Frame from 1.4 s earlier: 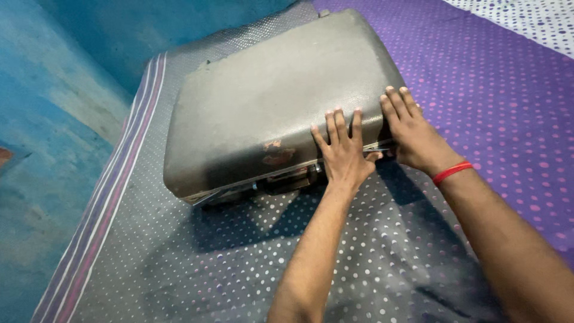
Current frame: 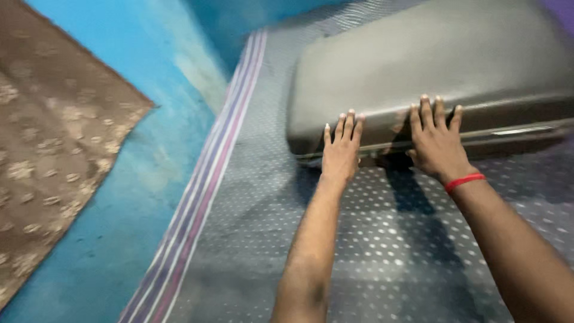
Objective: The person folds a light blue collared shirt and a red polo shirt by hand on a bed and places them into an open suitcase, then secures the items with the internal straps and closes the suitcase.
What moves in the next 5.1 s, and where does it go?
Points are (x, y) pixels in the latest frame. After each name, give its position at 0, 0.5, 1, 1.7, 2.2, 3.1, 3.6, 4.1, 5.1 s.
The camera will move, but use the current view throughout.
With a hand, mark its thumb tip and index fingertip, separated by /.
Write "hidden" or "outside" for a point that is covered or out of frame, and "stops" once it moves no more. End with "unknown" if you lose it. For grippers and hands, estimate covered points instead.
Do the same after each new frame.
grey hard-shell suitcase: (430, 85) (386, 89) (375, 91) (414, 87) stops
left hand: (357, 159)/(363, 116) (314, 163)/(312, 119) (313, 161)/(299, 124) (329, 171)/(309, 144) (406, 189)/(389, 167) (437, 147)/(448, 174) (472, 141)/(450, 208) (446, 152)/(434, 212) (454, 150)/(443, 204)
right hand: (410, 152)/(418, 105) (333, 159)/(322, 119) (333, 153)/(316, 120) (360, 200)/(362, 159) (435, 184)/(459, 136) (500, 158)/(517, 125) outside/(506, 163) (531, 139)/(498, 205) (535, 138)/(512, 208)

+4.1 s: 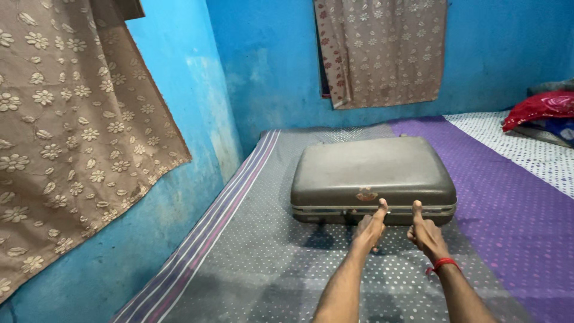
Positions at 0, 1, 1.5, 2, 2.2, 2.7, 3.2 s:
right hand: (420, 201)/(414, 241) (420, 199)/(418, 239) (419, 199)/(422, 239) (417, 200)/(420, 240) (418, 200)/(423, 240) stops

